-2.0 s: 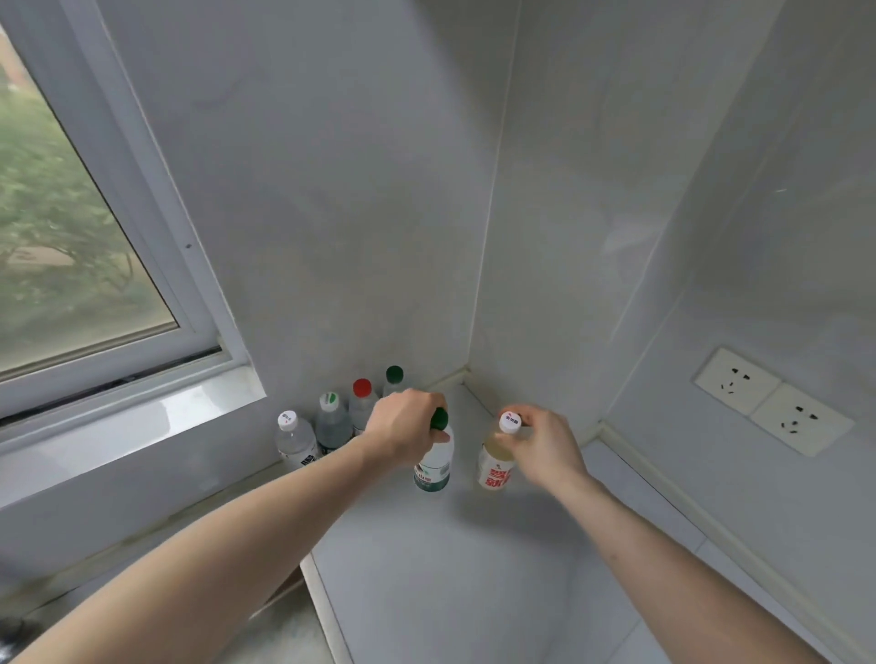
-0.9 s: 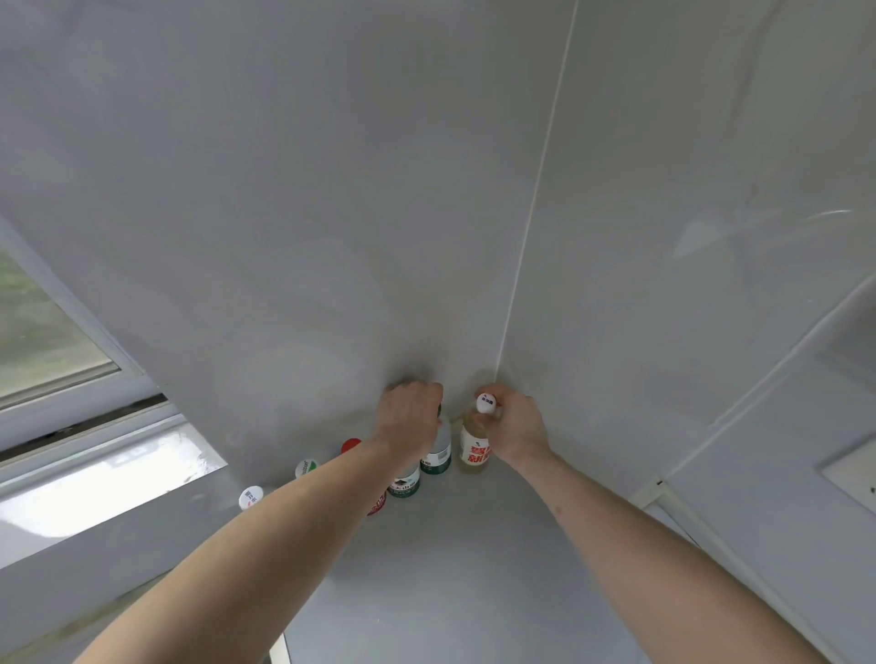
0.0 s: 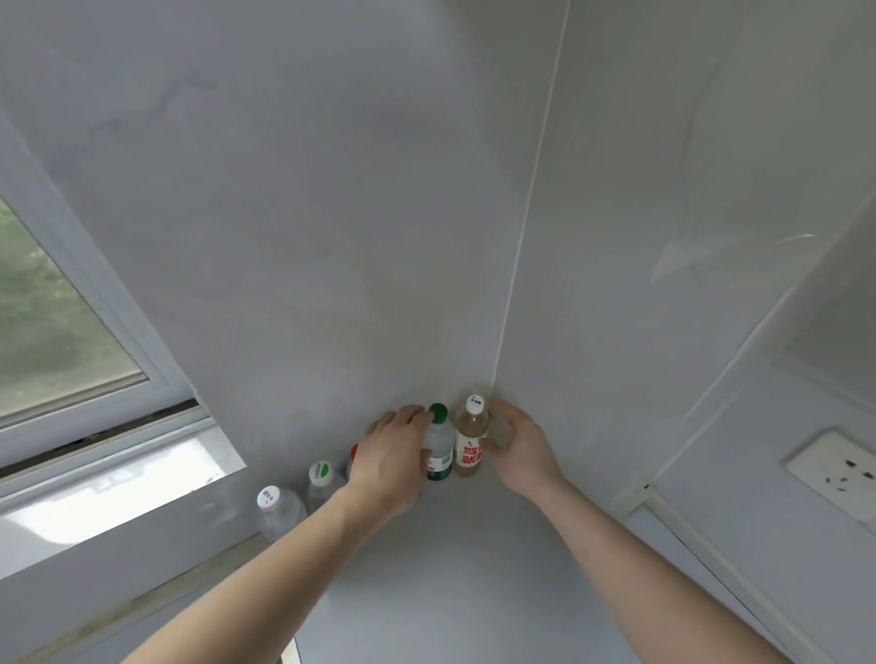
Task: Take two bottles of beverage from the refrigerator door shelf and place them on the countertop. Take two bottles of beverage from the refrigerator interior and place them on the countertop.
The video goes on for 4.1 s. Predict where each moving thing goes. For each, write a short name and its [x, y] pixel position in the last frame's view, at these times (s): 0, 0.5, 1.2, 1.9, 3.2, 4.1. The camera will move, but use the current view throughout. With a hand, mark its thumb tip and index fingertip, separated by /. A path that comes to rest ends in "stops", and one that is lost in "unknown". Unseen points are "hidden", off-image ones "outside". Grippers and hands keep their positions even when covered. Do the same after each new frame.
left hand: [424, 446]/[432, 409] outside/[413, 618] outside unknown
right hand: [485, 437]/[487, 401] outside/[538, 591] outside unknown

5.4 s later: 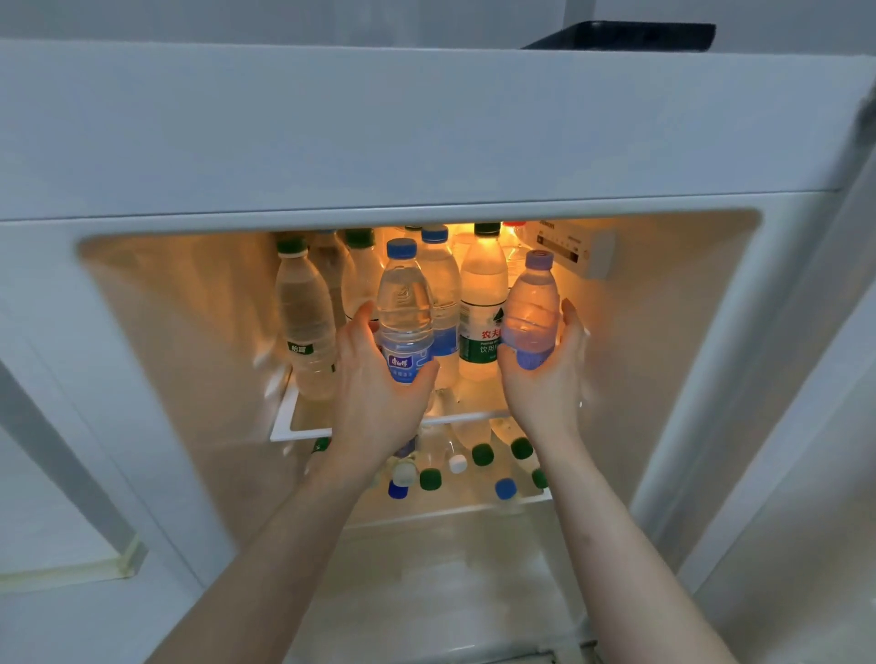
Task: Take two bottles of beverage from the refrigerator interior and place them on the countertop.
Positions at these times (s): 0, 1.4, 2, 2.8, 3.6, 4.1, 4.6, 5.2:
ribbed clear water bottle with blue cap: [405, 318] [283, 510] outside hidden hidden hidden hidden hidden
purple bottle with purple cap: [531, 314] [447, 464] outside hidden hidden hidden hidden hidden
left hand: [435, 359]/[371, 300] [349, 548]/[289, 478] outside unknown
right hand: [497, 341]/[560, 299] [409, 507]/[438, 441] outside unknown

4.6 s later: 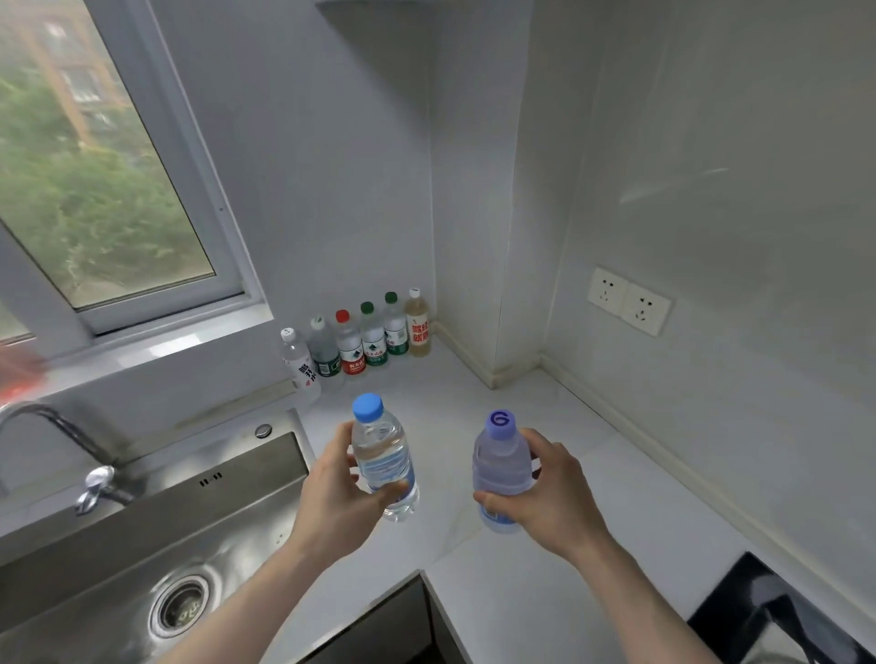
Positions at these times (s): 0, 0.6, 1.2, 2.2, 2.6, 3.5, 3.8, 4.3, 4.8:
ribbed clear water bottle with blue cap: [383, 459] [320, 382] [305, 375] [303, 367] [297, 357] hidden hidden hidden hidden
purple bottle with purple cap: [502, 471] [424, 408] [376, 390] [351, 390] [347, 390] [347, 390] hidden hidden hidden
left hand: [404, 488]/[383, 435] [339, 397]/[319, 372] [319, 388]/[304, 372] [320, 378]/[293, 366] [318, 394]/[307, 371] [594, 609]/[642, 590] outside outside unknown
right hand: [477, 497]/[496, 444] [394, 401]/[405, 374] [349, 379]/[362, 356] [328, 378]/[341, 356] [362, 392]/[377, 365] outside/[751, 637] outside unknown

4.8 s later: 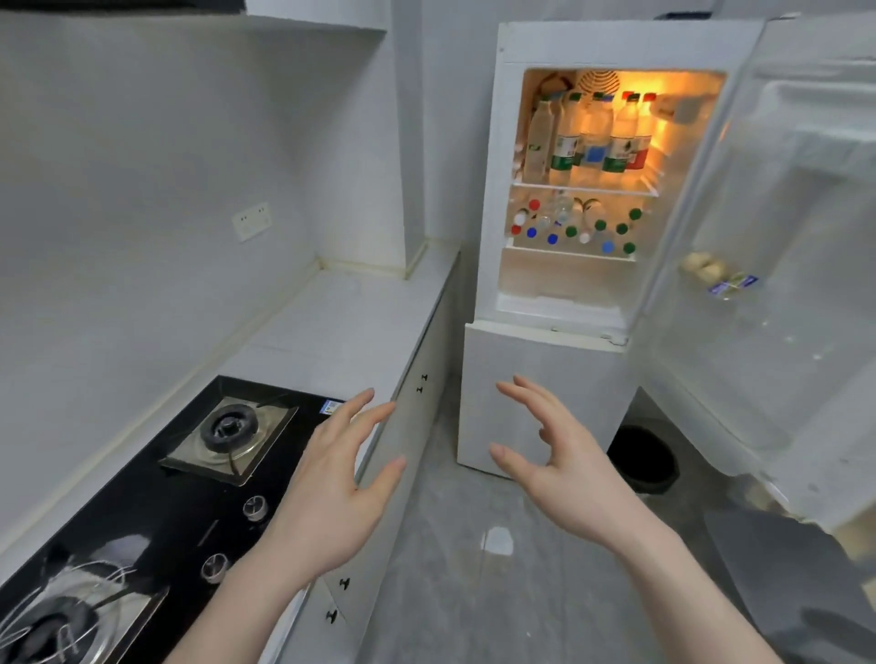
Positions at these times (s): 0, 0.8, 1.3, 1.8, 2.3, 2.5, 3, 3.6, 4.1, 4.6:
green-capped water bottle with green and white label: [567, 136] [567, 136] [567, 136] [567, 136] [567, 136] [567, 136] [570, 140] [569, 140] [564, 134] [521, 189]
water bottle with blue cap and blue label: [597, 136] [597, 136] [597, 136] [597, 136] [597, 136] [597, 136] [596, 138] [596, 135] [603, 135] [572, 171]
left hand: [399, 454]/[394, 398] [517, 295]/[518, 268] [518, 227]/[523, 204] [555, 185]/[558, 165] [575, 158]/[571, 134] [581, 138]/[574, 113] [585, 121]/[580, 86] [579, 123]/[571, 100] [571, 119]/[567, 105] [536, 166]/[537, 151]
right hand: [494, 443]/[497, 378] [576, 299]/[586, 259] [566, 227]/[577, 196] [589, 187]/[598, 159] [598, 156]/[616, 133] [599, 139]/[619, 114] [594, 113]/[609, 96] [590, 123]/[604, 108] [605, 119]/[613, 109] [571, 149]/[571, 141]

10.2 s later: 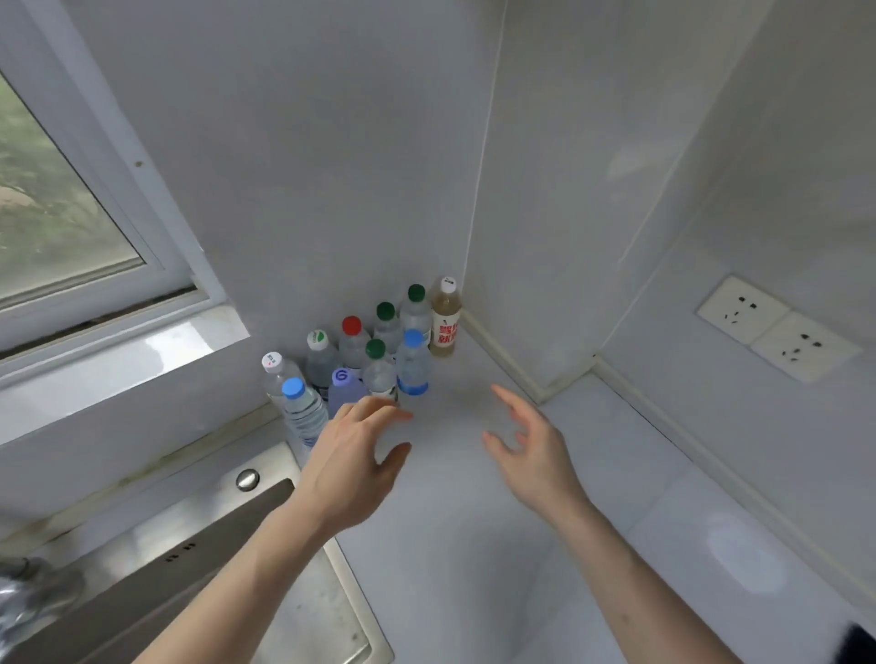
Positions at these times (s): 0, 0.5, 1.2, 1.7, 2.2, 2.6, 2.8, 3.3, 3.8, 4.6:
left hand: [407, 446]/[410, 416] outside/[674, 631] unknown
right hand: [487, 434]/[494, 387] outside unknown

